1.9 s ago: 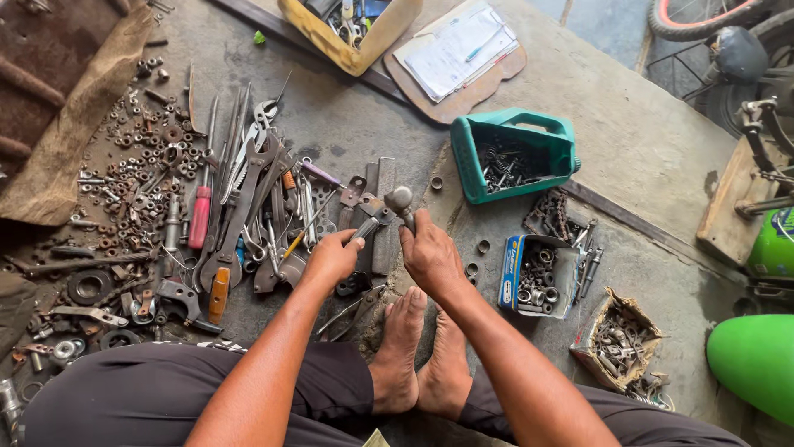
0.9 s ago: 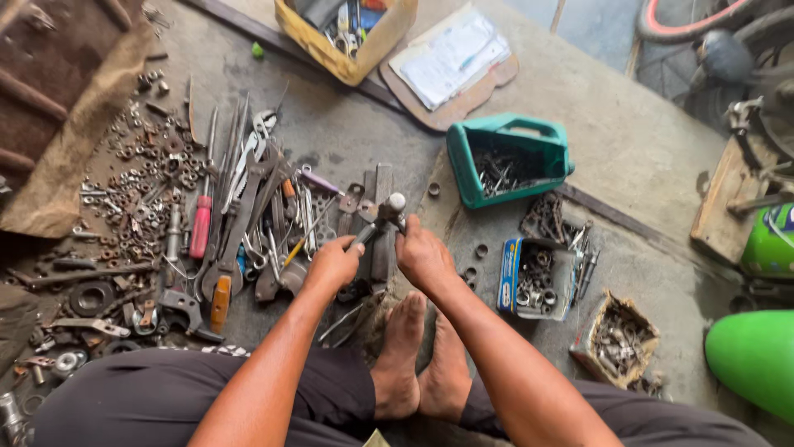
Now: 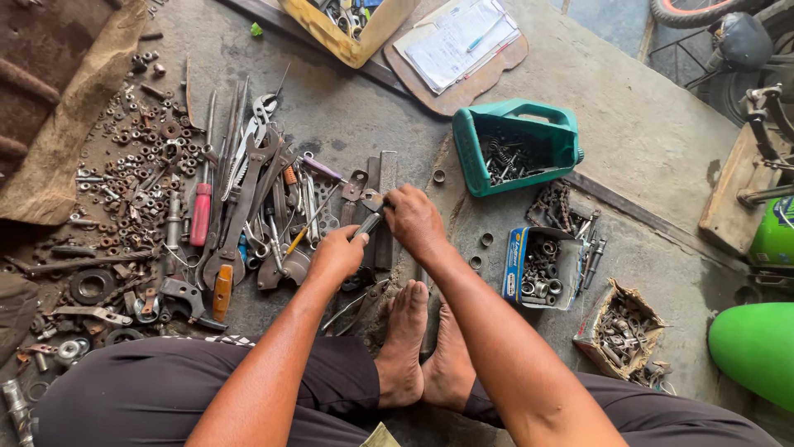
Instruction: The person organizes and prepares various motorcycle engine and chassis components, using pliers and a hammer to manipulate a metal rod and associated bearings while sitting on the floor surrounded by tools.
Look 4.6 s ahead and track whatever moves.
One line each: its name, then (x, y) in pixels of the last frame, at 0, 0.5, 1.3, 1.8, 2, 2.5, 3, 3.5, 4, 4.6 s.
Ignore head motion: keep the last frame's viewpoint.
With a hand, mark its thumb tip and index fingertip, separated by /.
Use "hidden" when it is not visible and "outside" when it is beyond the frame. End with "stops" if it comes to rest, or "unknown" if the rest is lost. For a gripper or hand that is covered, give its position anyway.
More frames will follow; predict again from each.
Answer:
metal hammer: (432, 320) (426, 247) (404, 214) (419, 212) (446, 188) (411, 213) (418, 199) (422, 212) (437, 269) (438, 300)
metal rod with bracket (kickstand): (367, 226) (368, 225) (367, 231) (368, 222) (367, 222) (364, 224) (368, 226) (366, 227) (367, 214) (410, 250)
left hand: (365, 234)/(361, 227) (367, 233)/(362, 227) (365, 234)/(360, 228) (364, 235)/(359, 227) (364, 236)/(359, 228) (363, 235)/(357, 226) (365, 237)/(360, 229) (364, 238)/(358, 229) (356, 223)/(363, 226) (397, 251)/(399, 263)
right hand: (385, 209)/(389, 200) (417, 257)/(441, 253) (407, 227)/(418, 220) (412, 228)/(424, 222) (442, 208)/(448, 211) (415, 241)/(426, 230) (422, 222)/(430, 222) (417, 238)/(430, 228) (425, 268)/(427, 276) (445, 252)/(450, 220)

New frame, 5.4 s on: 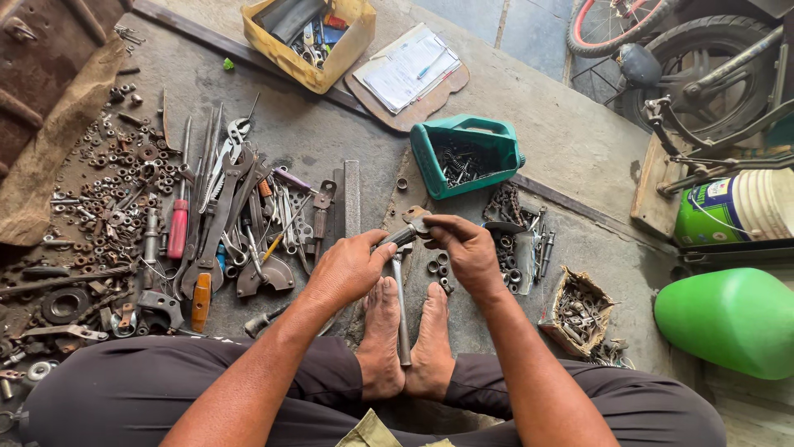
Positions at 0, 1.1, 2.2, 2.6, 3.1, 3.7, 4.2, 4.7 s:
metal rod with bracket (kickstand): (395, 240) (449, 297) (439, 314) (450, 314) (445, 306) (444, 298) (451, 311) (454, 345)
left hand: (392, 247)/(382, 237) (454, 317)/(436, 299) (444, 332)/(426, 312) (458, 326)/(440, 308) (455, 318)/(436, 306) (446, 309)/(432, 299) (446, 331)/(439, 309) (440, 355)/(442, 331)
right hand: (433, 230)/(426, 218) (477, 282)/(482, 279) (474, 318)/(487, 306) (482, 304)/(495, 301) (468, 311)/(482, 281) (460, 288)/(487, 258) (482, 298)/(486, 291) (484, 334)/(488, 333)

